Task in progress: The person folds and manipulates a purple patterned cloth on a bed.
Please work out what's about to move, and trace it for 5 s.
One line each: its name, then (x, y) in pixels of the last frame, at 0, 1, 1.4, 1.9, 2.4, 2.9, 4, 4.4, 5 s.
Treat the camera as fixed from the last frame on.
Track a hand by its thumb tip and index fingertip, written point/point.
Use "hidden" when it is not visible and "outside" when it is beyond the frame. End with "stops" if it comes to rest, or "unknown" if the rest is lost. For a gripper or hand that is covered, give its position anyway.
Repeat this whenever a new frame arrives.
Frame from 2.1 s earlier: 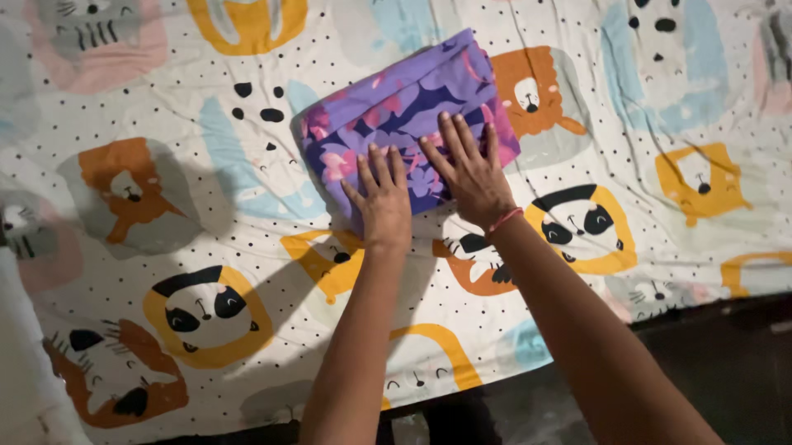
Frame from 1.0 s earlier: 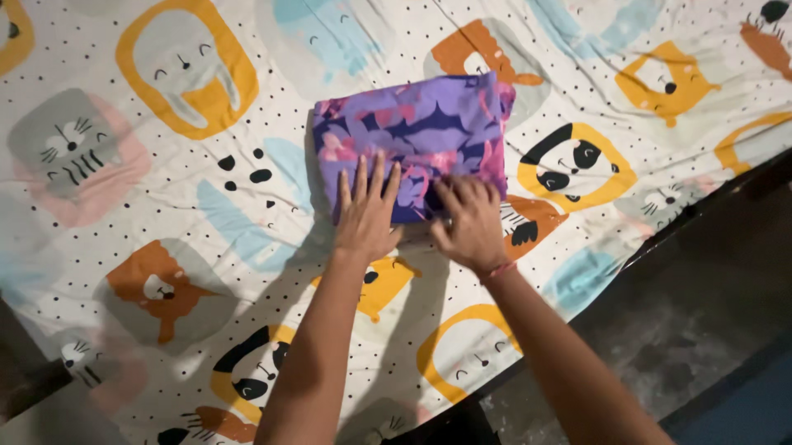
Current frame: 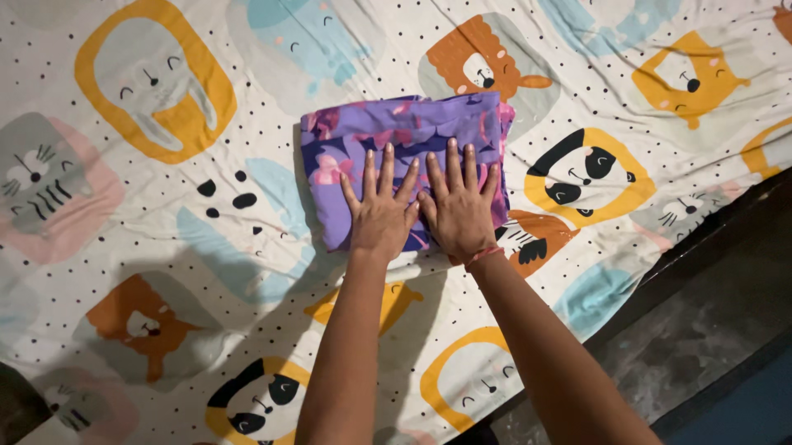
folded purple floral cloth: (406, 171) (413, 180) (413, 187) (394, 254) (436, 357) (418, 383) hidden hidden hidden
left hand: (418, 204)/(417, 161) (390, 226)/(406, 186) (393, 238)/(405, 201) (381, 256)/(391, 238) (311, 324)/(172, 314) (309, 370)/(270, 285) unknown
right hand: (420, 194)/(432, 153) (433, 246)/(433, 187) (447, 232)/(436, 196) (454, 283)/(441, 242) (472, 320)/(485, 278) unknown

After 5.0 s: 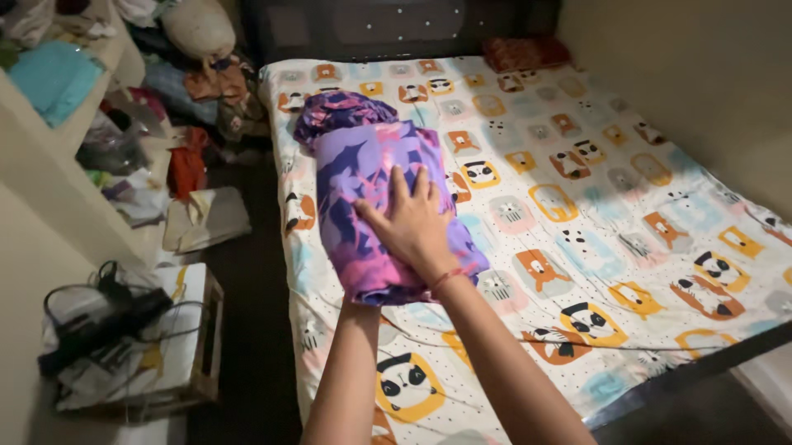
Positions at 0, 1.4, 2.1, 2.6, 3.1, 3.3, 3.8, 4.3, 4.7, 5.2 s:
folded purple floral cloth: (390, 213) (339, 217) (323, 189) (322, 163) (320, 144) (313, 133) (308, 114) (320, 87) (309, 71) (308, 58)
left hand: (350, 217)/(374, 196) (366, 227)/(367, 203) (322, 188)/(348, 180) (341, 177)/(341, 147) (322, 146)/(337, 132) (315, 135)/(327, 123) (329, 144)/(337, 122) (336, 116)/(339, 92) (320, 91)/(331, 77) (306, 65)/(322, 62)
right hand: (359, 202)/(399, 163) (329, 196)/(348, 178) (293, 163)/(329, 153) (309, 147)/(319, 131) (292, 121)/(307, 113) (288, 111)/(303, 105) (291, 90)/(305, 86) (301, 66)/(319, 56) (294, 56)/(309, 48) (292, 36)/(306, 30)

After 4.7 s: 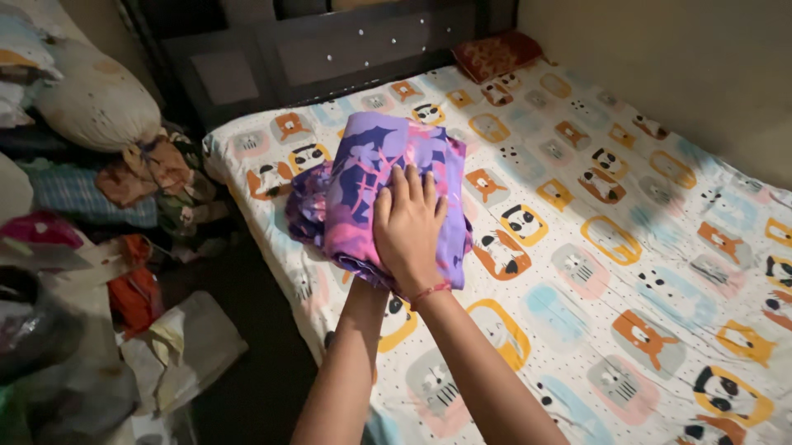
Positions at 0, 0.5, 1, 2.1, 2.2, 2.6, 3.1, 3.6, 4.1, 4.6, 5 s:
folded purple floral cloth: (396, 200) (348, 158) (314, 125) (257, 81) (252, 79) (240, 68) (249, 49) (243, 28) (234, 27) (229, 31) (226, 54)
left hand: (415, 222)/(416, 191) (337, 163)/(354, 150) (307, 139)/(321, 125) (258, 94)/(269, 80) (249, 90)/(259, 76) (222, 78)/(225, 68) (234, 53)/(237, 48) (220, 34)/(221, 30) (228, 41)/(232, 42) (227, 44)/(231, 47) (216, 56)/(217, 61)
right hand: (385, 193)/(398, 169) (333, 139)/(348, 123) (284, 108)/(298, 87) (231, 64)/(251, 48) (225, 59)/(245, 45) (214, 48)/(236, 33) (225, 24)/(247, 16) (218, 4)/outside outside outside (202, 27)/(217, 24)

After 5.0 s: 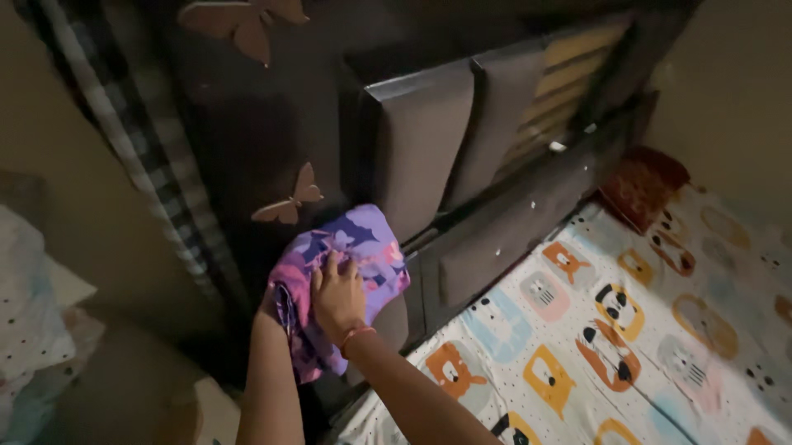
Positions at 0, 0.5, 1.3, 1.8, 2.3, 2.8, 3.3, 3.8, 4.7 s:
folded purple floral cloth: (338, 282) (337, 278) (333, 280) (330, 278) (323, 275) (323, 275) (323, 275) hidden hidden
left hand: (305, 272)/(300, 271) (335, 261)/(327, 256) (327, 292)/(332, 265) (342, 298)/(342, 274) (395, 321)/(396, 297) (512, 375)/(517, 355) outside outside outside
right hand: (315, 269)/(334, 247) (326, 280)/(324, 271) (334, 312)/(338, 272) (347, 307)/(353, 267) (398, 334)/(410, 295) (510, 388)/(534, 354) outside outside outside

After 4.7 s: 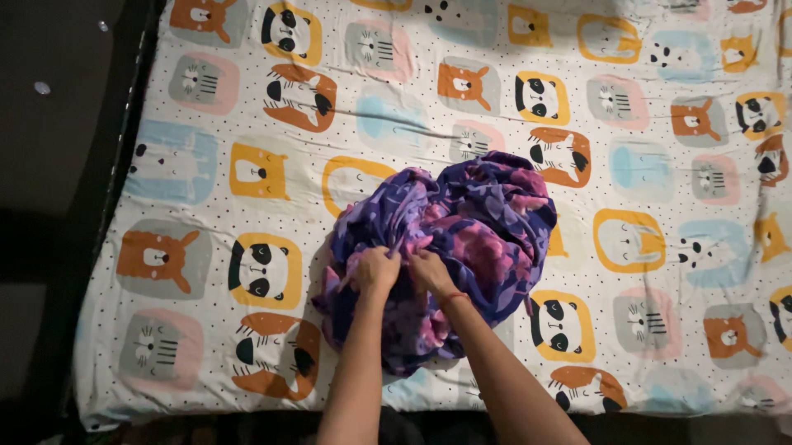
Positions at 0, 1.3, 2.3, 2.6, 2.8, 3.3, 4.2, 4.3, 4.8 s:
crumpled purple floral cloth: (436, 260) (510, 260) (541, 255) (601, 276) (612, 279) (596, 262) (605, 256) (611, 250) (609, 221)
left hand: (398, 255)/(386, 250) (605, 130)/(593, 100) (625, 173)/(606, 134) (708, 183)/(702, 124) (712, 183)/(701, 145) (599, 179)/(584, 162) (581, 173)/(589, 155) (557, 167)/(557, 156) (481, 176)/(475, 165)
right hand: (413, 258)/(412, 264) (632, 142)/(665, 110) (686, 151)/(704, 126) (712, 178)/(700, 129) (703, 184)/(696, 161) (736, 132)/(735, 126) (736, 144)/(723, 130) (754, 137)/(742, 121) outside

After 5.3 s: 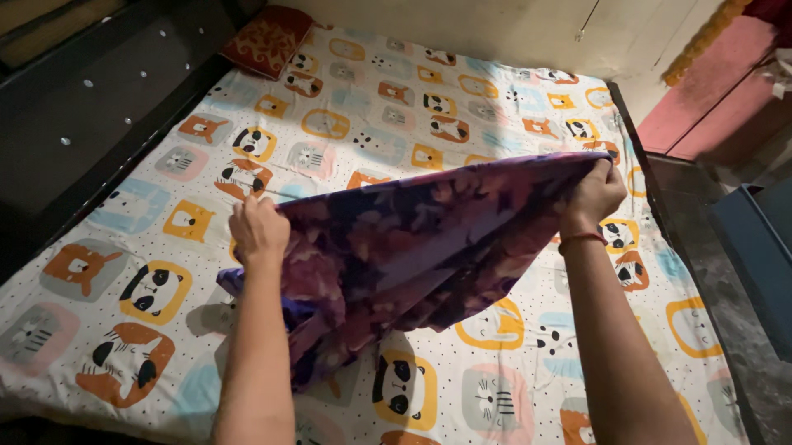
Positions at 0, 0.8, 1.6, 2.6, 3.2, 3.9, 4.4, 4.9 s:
crumpled purple floral cloth: (390, 260) (379, 279) (369, 283) (370, 284) (363, 280) (372, 286) (377, 282) (381, 264)
left hand: (271, 208)/(269, 206) (334, 170)/(332, 180) (420, 177)/(416, 170) (428, 210)/(428, 197) (430, 166)/(432, 168) (429, 215)/(413, 177) (415, 192)/(423, 186) (368, 150)/(362, 144)
right hand: (607, 159)/(587, 166) (493, 211)/(502, 212) (439, 214)/(446, 209) (447, 206)/(450, 204) (430, 241)/(432, 230) (457, 203)/(460, 201) (446, 220)/(451, 206) (459, 225)/(462, 217)

